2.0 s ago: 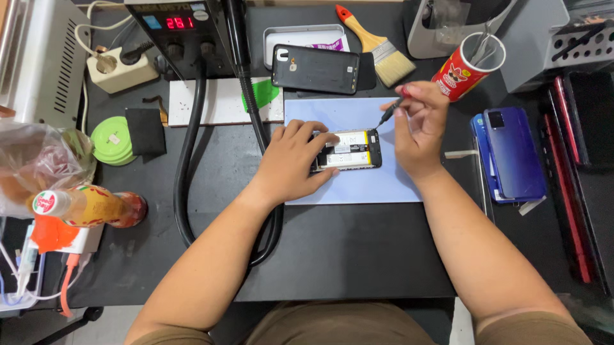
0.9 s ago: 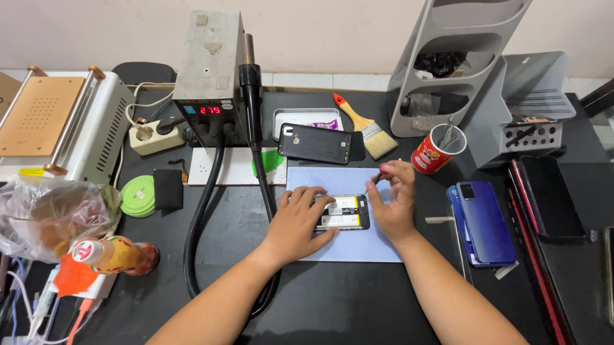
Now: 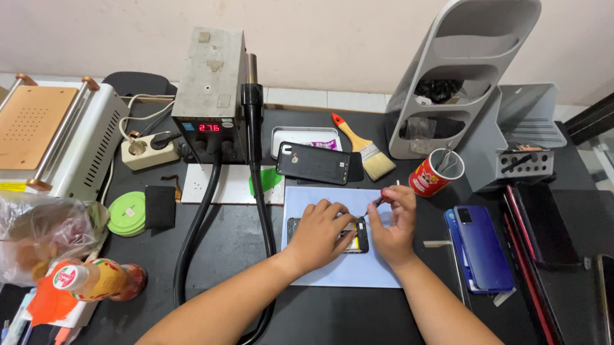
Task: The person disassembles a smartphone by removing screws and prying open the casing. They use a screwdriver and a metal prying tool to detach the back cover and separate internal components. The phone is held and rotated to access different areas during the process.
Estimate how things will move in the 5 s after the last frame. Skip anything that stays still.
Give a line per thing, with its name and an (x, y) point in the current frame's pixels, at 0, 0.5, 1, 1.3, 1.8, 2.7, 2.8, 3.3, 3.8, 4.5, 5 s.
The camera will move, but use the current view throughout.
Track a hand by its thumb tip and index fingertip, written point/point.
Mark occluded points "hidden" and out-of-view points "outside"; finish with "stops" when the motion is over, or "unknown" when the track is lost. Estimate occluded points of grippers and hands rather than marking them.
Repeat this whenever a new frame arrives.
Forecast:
left hand: (353, 235)/(354, 222) (353, 236)/(356, 229) (356, 240)/(356, 231) (355, 238)/(361, 228) (358, 241)/(363, 230) (360, 234)/(359, 222) (359, 234)/(358, 223) (362, 227)/(359, 226) (359, 224)/(363, 217) (359, 227)/(355, 224) (364, 257)/(352, 218)
right hand: (370, 207)/(389, 192) (372, 208)/(388, 191) (365, 209)/(385, 192) (372, 206)/(392, 184) (375, 207)/(395, 186) (387, 202)/(413, 182) (387, 201)/(414, 180) (384, 198)/(412, 178) (378, 196)/(408, 178) stops

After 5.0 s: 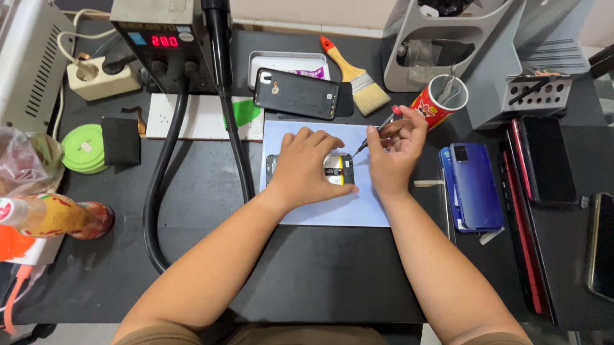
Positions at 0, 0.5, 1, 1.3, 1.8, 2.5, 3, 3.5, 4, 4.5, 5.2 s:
precision screwdriver with red cap: (376, 132) (363, 134) (354, 139) (357, 141) (358, 141) (359, 139) (361, 137) (358, 141) (360, 142) (358, 139) (373, 136)
left hand: (351, 193)/(339, 151) (349, 199)/(336, 155) (349, 198)/(333, 155) (348, 198)/(332, 156) (348, 198)/(334, 155) (348, 198)/(335, 153) (348, 197)/(334, 155) (348, 197)/(334, 155) (344, 181)/(335, 157) (344, 176)/(336, 159) (343, 170)/(339, 161)
right hand: (369, 130)/(402, 108) (352, 135)/(383, 114) (344, 144)/(364, 126) (345, 143)/(372, 130) (345, 142)/(371, 128) (357, 141)/(377, 125) (363, 135)/(384, 119) (364, 139)/(382, 123) (359, 142)/(379, 127) (355, 143)/(374, 120) (373, 136)/(401, 111)

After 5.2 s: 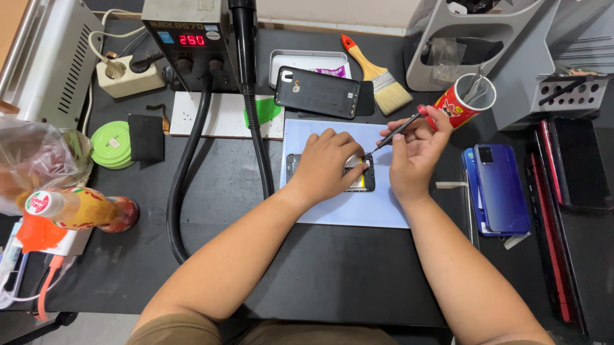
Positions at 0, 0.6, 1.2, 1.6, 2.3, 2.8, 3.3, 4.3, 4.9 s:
precision screwdriver with red cap: (395, 133) (407, 132) (408, 133) (408, 133) (412, 132) (412, 132) (412, 136) (390, 161) (389, 164)
left hand: (364, 168)/(360, 159) (365, 162)/(360, 159) (360, 169)/(361, 163) (366, 173)/(367, 169) (368, 176)/(365, 168) (366, 177)/(364, 169) (363, 215)/(361, 161) stops
right hand: (396, 133)/(426, 108) (408, 134)/(440, 110) (410, 135)/(442, 110) (410, 135)/(442, 110) (412, 135)/(445, 109) (413, 136)/(445, 110) (412, 137)/(435, 130) (386, 161)/(405, 156) (384, 164)/(401, 160)

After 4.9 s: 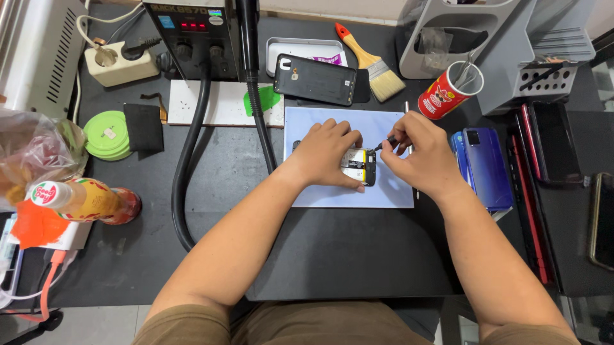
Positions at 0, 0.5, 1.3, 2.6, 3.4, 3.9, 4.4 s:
precision screwdriver with red cap: (388, 143) (387, 143) (387, 142) (383, 137) (422, 147) stops
left hand: (360, 193)/(355, 148) (359, 193)/(354, 148) (360, 193)/(355, 149) (360, 193)/(354, 149) (361, 155)/(361, 155) (364, 155)/(364, 150) (366, 161)/(366, 155)
right hand: (383, 143)/(399, 138) (383, 143)/(399, 138) (383, 143)/(400, 137) (390, 148)/(382, 128) (422, 147)/(432, 144) (419, 147)/(430, 142) (424, 142)/(436, 136)

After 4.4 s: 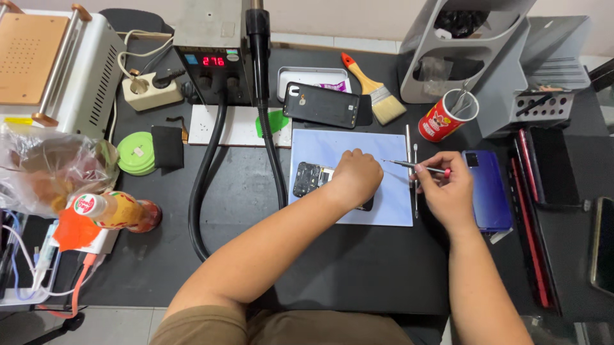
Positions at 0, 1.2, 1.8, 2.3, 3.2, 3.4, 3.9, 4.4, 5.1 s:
precision screwdriver with red cap: (417, 167) (393, 163) (385, 161) (384, 161) (405, 147) (398, 144) (395, 146) (390, 153) (392, 142)
left hand: (366, 180)/(367, 175) (353, 171)/(346, 162) (351, 179)/(347, 169) (349, 178)/(346, 168) (357, 208)/(364, 166) (356, 203)/(359, 174) (356, 205)/(358, 175) (356, 199)/(354, 168) (341, 198)/(348, 153)
right hand: (419, 166)/(430, 160) (387, 180)/(394, 177) (386, 179)/(393, 177) (387, 179)/(395, 176) (410, 168)/(439, 155) (401, 172)/(430, 160) (396, 175)/(425, 164) (391, 182)/(420, 169) (394, 170)/(414, 158)

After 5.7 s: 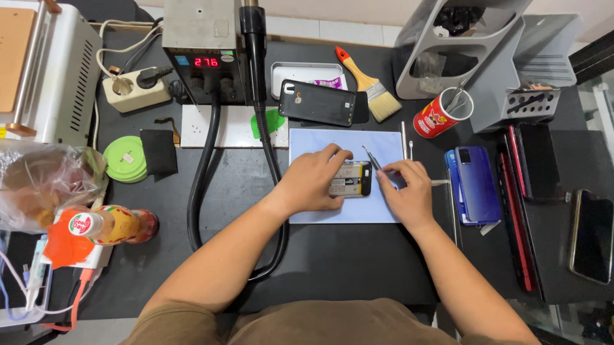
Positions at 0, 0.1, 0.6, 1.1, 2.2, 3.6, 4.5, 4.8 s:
opened smartphone with exposed battery: (332, 179) (334, 181) (356, 171) (368, 163) (334, 154) (321, 154) (321, 150) (319, 146)
precision screwdriver with red cap: (378, 167) (375, 165) (378, 195) stops
long metal tweezers: (452, 208) (452, 208) (452, 208) (452, 208) (452, 208) (446, 203) (432, 155) (409, 127)
left hand: (339, 200)/(348, 158) (341, 201)/(351, 159) (344, 228)/(321, 166) (319, 234)/(288, 188) (329, 159)/(329, 141) (315, 150)/(322, 136) (322, 155)/(319, 131) (325, 160)/(315, 128)
right hand: (379, 174)/(385, 171) (381, 174)/(387, 164) (379, 174)/(380, 158) (393, 166)/(395, 153) (350, 184)/(357, 165) (434, 213)/(448, 197) (429, 158)/(423, 148) (384, 140)/(391, 126)

